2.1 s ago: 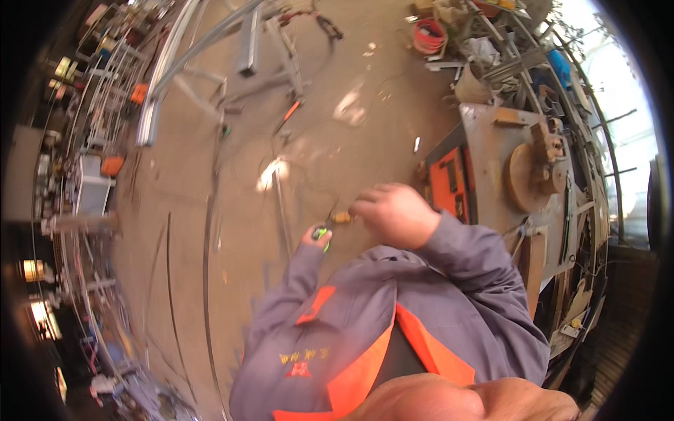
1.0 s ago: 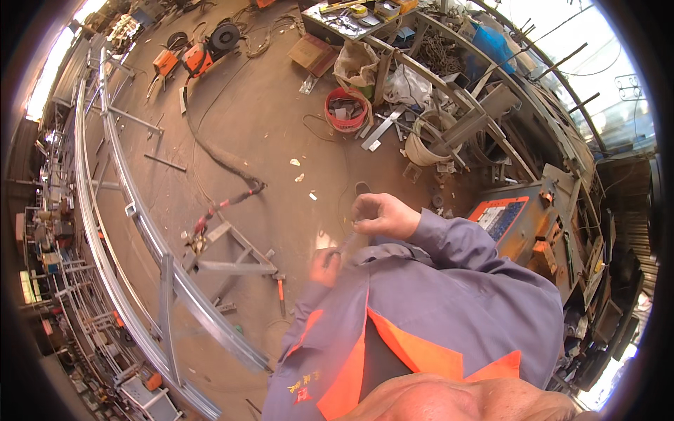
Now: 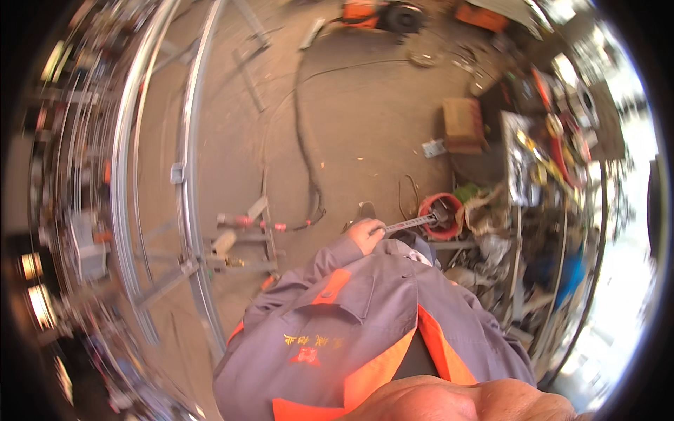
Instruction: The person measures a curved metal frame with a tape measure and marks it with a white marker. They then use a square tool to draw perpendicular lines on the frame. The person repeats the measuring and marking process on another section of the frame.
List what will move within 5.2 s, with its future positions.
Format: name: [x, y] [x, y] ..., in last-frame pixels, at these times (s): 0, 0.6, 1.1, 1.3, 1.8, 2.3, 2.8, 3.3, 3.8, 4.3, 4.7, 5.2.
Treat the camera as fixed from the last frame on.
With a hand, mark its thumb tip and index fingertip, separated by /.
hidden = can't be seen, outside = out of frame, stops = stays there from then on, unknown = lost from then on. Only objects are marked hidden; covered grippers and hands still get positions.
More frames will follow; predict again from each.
green tape measure: [373, 233] [341, 230] [352, 261] [350, 285] [338, 346] [336, 377] [350, 383] [392, 363] [383, 373] [368, 376] [351, 372] [332, 395]
left hand: [381, 234]/[382, 229] [345, 224]/[344, 221] [352, 254]/[352, 252] [349, 279]/[349, 275] [334, 344]/[334, 339] [331, 379]/[332, 373] [344, 385]/[346, 379] [386, 364]/[384, 359] [381, 370]/[375, 365] [369, 372]/[364, 368] [352, 371]/[350, 367] [331, 391]/[332, 386]
right hand: [406, 257]/[409, 250] [422, 194]/[421, 191] unknown

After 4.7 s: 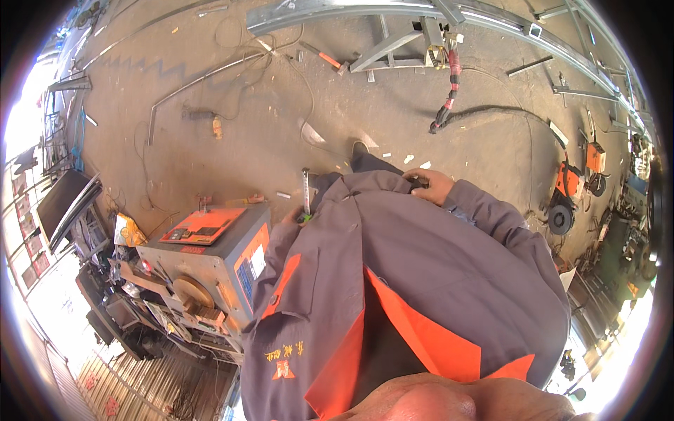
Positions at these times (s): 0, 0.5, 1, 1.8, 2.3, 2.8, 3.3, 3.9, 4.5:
green tape measure: [305, 217] [281, 214] [288, 201] [297, 185] [354, 198] [408, 212] [458, 205] [472, 205] [467, 222]
left hand: [314, 221]/[308, 211] [293, 213]/[294, 208] [274, 203]/[276, 200] [301, 195]/[305, 185] [355, 208]/[361, 199] [406, 222]/[407, 213] [453, 217]/[452, 208] [467, 215]/[467, 207] [462, 230]/[463, 222]
right hand: [413, 193]/[403, 178] [283, 311]/[277, 308] [228, 229]/[229, 220] [357, 258]/[360, 244] [388, 252]/[386, 244] [409, 268]/[403, 257] [422, 241]/[423, 235] [413, 221]/[412, 218] [415, 239]/[419, 231]

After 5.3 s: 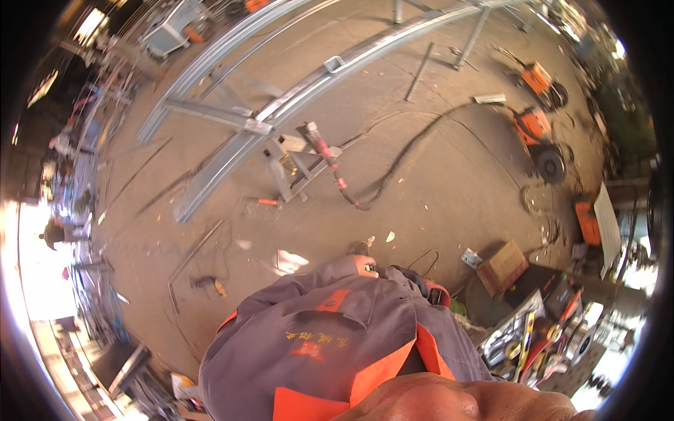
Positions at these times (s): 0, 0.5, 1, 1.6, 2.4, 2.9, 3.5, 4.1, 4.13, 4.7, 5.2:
green tape measure: [371, 268] [334, 296] [277, 308] [207, 314] [129, 222] [111, 170] [131, 100] [164, 54] [166, 52] [196, 35] [208, 24]
white marker: hidden hidden hidden hidden hidden [112, 161] [135, 91] [167, 56] [170, 55] [185, 46] [202, 38]
left hand: [376, 277]/[372, 269] [343, 298]/[339, 294] [281, 307]/[281, 305] [207, 309]/[210, 307] [128, 220]/[132, 219] [110, 169]/[114, 164] [131, 100]/[134, 100] [165, 54]/[165, 57] [167, 53]/[167, 56] [194, 36]/[196, 38] [209, 27]/[208, 31]
right hand: [429, 287]/[431, 290] [419, 254]/[424, 252] [334, 249]/[341, 242] [227, 255]/[233, 249] [169, 219]/[176, 217] [108, 167]/[113, 162] [129, 94]/[134, 94] [163, 57]/[168, 55] [166, 55]/[171, 54] [189, 43]/[194, 44] [202, 34]/[207, 35]

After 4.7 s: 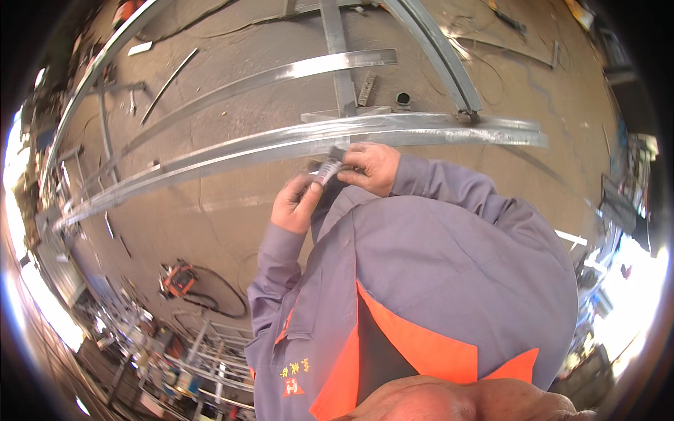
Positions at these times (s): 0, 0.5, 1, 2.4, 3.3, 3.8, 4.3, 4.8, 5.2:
green tape measure: [314, 187] [257, 171] [254, 156] [304, 70] [287, 75] stops
white marker: [357, 174] [290, 122] [289, 148] [396, 95] [387, 57] stops
dark marker cap: hidden [309, 106] [272, 143] hidden [285, 67] stops
left hand: [316, 186]/[321, 182] [257, 147]/[273, 153] [266, 163]/[273, 157] [316, 71]/[305, 71] [297, 75]/[287, 77] stops
right hand: [343, 177]/[331, 163] [280, 130]/[278, 128] [294, 160]/[297, 147] [392, 95]/[390, 88] [369, 55]/[372, 55] stops

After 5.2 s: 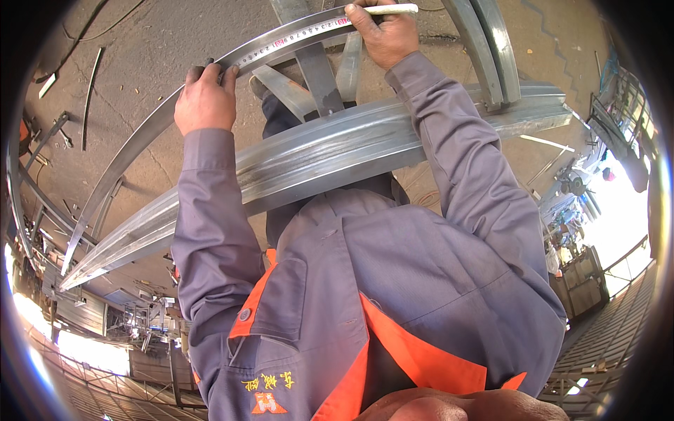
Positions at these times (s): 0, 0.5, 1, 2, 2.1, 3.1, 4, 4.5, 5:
green tape measure: [219, 77] [221, 77] [221, 77] [220, 76] [220, 76] [220, 76] [242, 213] [261, 244] [258, 291]
white marker: [385, 9] [384, 13] [380, 16] [377, 17] [377, 17] [393, 14] [468, 152] [362, 237] [270, 285]
dark marker cap: [210, 61] [209, 62] [209, 61] [208, 61] [208, 61] [208, 61] [226, 174] [241, 216] [236, 240]
left hand: [233, 68]/[217, 75] [233, 68]/[218, 75] [232, 66]/[216, 75] [231, 67]/[217, 75] [232, 67]/[217, 75] [233, 67]/[216, 74] [256, 190]/[240, 181] [287, 239]/[257, 211] [253, 288]/[254, 281]
right hand: [347, 10]/[353, 12] [349, 15]/[356, 15] [347, 18]/[355, 16] [345, 19]/[352, 16] [345, 19]/[352, 16] [355, 13]/[360, 15] [436, 133]/[462, 116] [330, 232]/[329, 219] [252, 286]/[244, 274]

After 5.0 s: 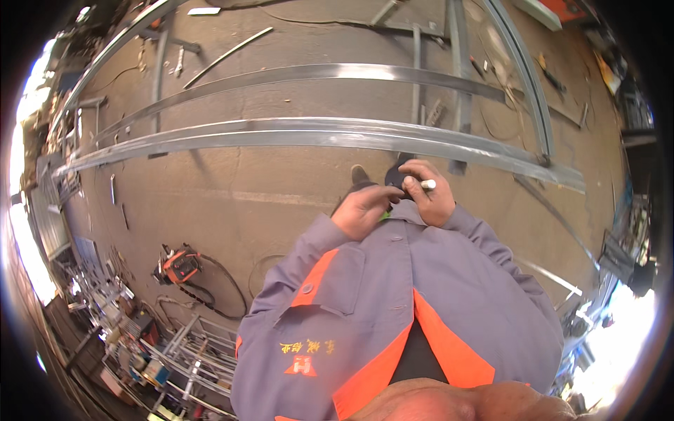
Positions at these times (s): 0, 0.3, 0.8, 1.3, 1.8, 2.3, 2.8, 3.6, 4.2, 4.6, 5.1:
green tape measure: [383, 212] [365, 216] [406, 180] [346, 154] [272, 98] [310, 61] [318, 79] [311, 44] [345, 44] [327, 64] [269, 114]
white marker: [423, 185] [385, 185] [499, 91] [426, 63] [322, 44] [352, 19] outside outside [417, 17] [459, 44] [416, 88]
dark marker cap: [417, 139] [411, 144] [401, 154] [335, 129] hidden hidden hidden hidden hidden hidden hidden
short curved metal strip: hidden hidden hidden hidden hidden hidden hidden outside [371, 21] [387, 38] [376, 87]
left hand: [383, 203]/[393, 193] [366, 203]/[362, 185] [407, 166]/[408, 158] [349, 138]/[350, 132] [287, 88]/[281, 93] [326, 54]/[314, 66] [324, 60]/[328, 77] [309, 27]/[321, 36] [325, 28]/[338, 32] [307, 41]/[325, 48] [263, 87]/[274, 98]
right hand: [405, 181]/[402, 170] [374, 192]/[372, 183] [488, 87]/[491, 101] [417, 55]/[412, 65] [318, 39]/[308, 51] [335, 20]/[331, 31] outside outside [422, 16]/[422, 11] [462, 45]/[456, 33] [424, 88]/[421, 74]

